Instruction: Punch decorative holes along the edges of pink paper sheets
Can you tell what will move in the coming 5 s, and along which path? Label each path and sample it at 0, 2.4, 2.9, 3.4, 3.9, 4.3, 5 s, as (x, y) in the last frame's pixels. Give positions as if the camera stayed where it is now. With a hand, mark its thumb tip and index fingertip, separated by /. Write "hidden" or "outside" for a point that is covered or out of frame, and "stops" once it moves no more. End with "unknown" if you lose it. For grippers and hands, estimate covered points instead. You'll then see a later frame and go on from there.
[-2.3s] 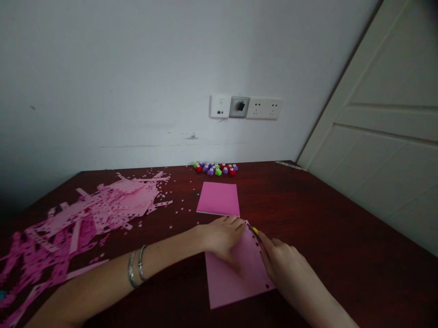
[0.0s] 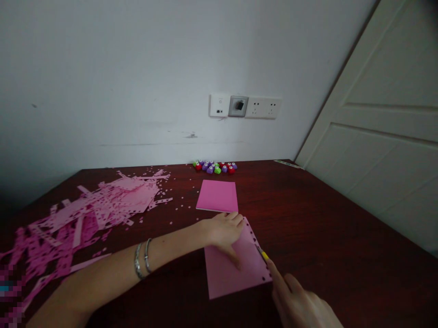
light pink hole-punched paper sheet: (233, 266) (236, 279) stops
yellow utility knife: (266, 259) (284, 252) (268, 244) (255, 238) (254, 239) (256, 244) (262, 255)
left hand: (243, 272)/(247, 223) (240, 261)/(251, 246) (242, 261)/(240, 237) (243, 265)/(242, 231) (246, 266)/(244, 230) stops
right hand: (288, 295)/(263, 266) (300, 276)/(281, 251) unknown

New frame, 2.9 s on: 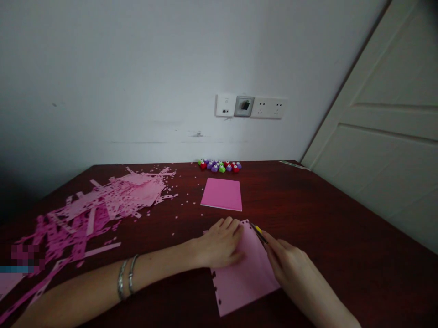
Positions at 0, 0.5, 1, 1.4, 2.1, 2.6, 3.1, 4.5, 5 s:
light pink hole-punched paper sheet: (242, 270) (242, 267) (241, 266) (241, 267) (241, 269) (239, 266) (243, 268) hidden (240, 258)
yellow utility knife: (272, 241) (257, 232) (257, 233) (259, 239) (268, 253) (274, 265) (277, 269) hidden hidden
left hand: (245, 255)/(244, 233) (246, 259)/(245, 227) (250, 260)/(248, 227) (250, 259)/(247, 227) (250, 260)/(248, 226) (248, 261)/(249, 224) (256, 282)/(253, 235) unknown

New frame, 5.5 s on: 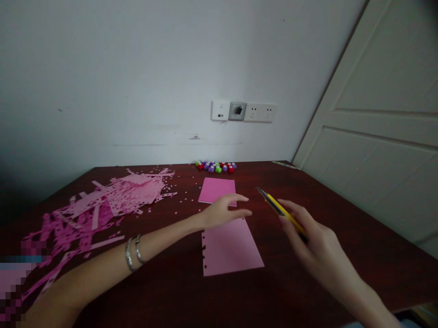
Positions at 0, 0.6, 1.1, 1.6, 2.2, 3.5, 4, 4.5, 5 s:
light pink hole-punched paper sheet: (229, 244) (229, 244) (228, 240) (229, 240) (227, 225) (220, 200) (221, 203) (223, 199) (226, 202)
yellow utility knife: (283, 212) (217, 178) (130, 194) (125, 194) (137, 185) stops
left hand: (250, 214)/(250, 200) (215, 170)/(217, 172) (145, 181)/(141, 178) (161, 180)/(159, 179) (232, 202)/(230, 204) (223, 185)/(220, 189) stops
right hand: (286, 222)/(278, 203) (223, 189)/(224, 175) (239, 208)/(234, 208) (239, 214)/(232, 212) (233, 200)/(233, 202) (224, 188)/(223, 192) (222, 193)/(219, 195) stops

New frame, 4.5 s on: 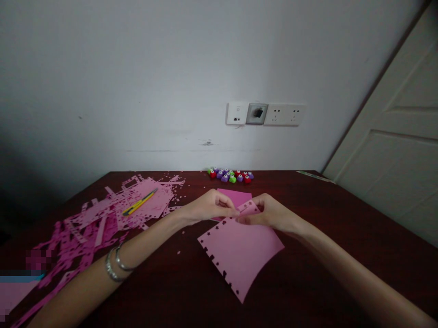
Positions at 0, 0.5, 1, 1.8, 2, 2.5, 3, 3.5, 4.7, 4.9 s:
light pink hole-punched paper sheet: (241, 248) (247, 253) (242, 250) (247, 255) (247, 255) (244, 255) (245, 256) (251, 238) (248, 231) (249, 217)
left hand: (241, 216)/(236, 219) (240, 216)/(237, 218) (240, 219)/(235, 223) (240, 222)/(234, 223) (239, 221)/(233, 224) (242, 222)/(235, 225) (244, 220)/(237, 223) (236, 210)/(237, 212) (235, 203)/(235, 202) (236, 208)/(229, 211)
right hand: (240, 221)/(236, 220) (240, 224)/(236, 223) (239, 225)/(235, 221) (240, 228)/(235, 223) (240, 228)/(235, 223) (241, 231)/(236, 225) (242, 228)/(242, 229) (248, 212)/(245, 213) (257, 210)/(245, 197) (259, 205)/(248, 193)

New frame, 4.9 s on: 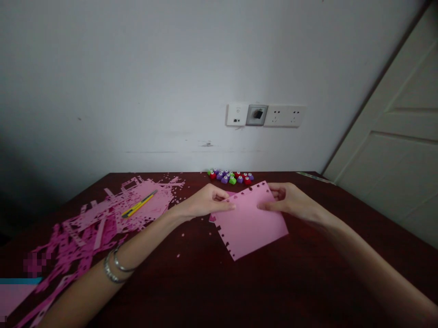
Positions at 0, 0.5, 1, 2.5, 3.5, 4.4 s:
light pink hole-punched paper sheet: (250, 220) (251, 229) (241, 236) (261, 264) (241, 266) (237, 263)
left hand: (236, 210)/(229, 213) (239, 210)/(241, 202) (245, 217)/(240, 218) (255, 209)/(248, 215) (249, 212)/(242, 218) (248, 206)/(240, 216)
right hand: (260, 207)/(249, 194) (255, 213)/(249, 211) (248, 202)/(250, 215) (251, 217)/(247, 229) (248, 220)/(249, 236) (249, 218)/(252, 234)

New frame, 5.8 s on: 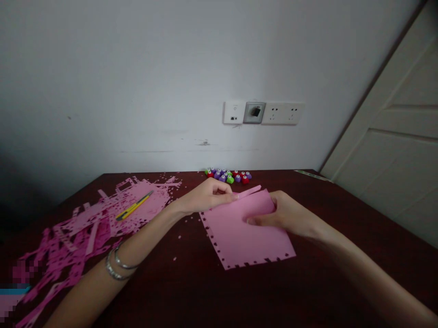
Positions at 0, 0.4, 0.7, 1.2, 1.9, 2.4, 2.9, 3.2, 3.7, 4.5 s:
light pink hole-punched paper sheet: (245, 231) (251, 234) (250, 236) (251, 234) (252, 237) (262, 227) (254, 225) (237, 223) (228, 241) (239, 238)
left hand: (239, 200)/(227, 206) (237, 197)/(227, 204) (237, 195)/(228, 203) (237, 193)/(228, 202) (237, 197)/(229, 204) (231, 184)/(224, 196) (224, 197)/(225, 197) (224, 197)/(227, 194) (234, 191)/(237, 185) (245, 212)/(238, 213)
right hand: (249, 221)/(246, 219) (249, 220)/(249, 219) (249, 217)/(250, 217) (249, 215)/(248, 215) (249, 216)/(247, 215) (248, 216)/(247, 215) (252, 207)/(250, 205) (256, 208)/(249, 201) (238, 207)/(238, 213) (241, 200)/(247, 214)

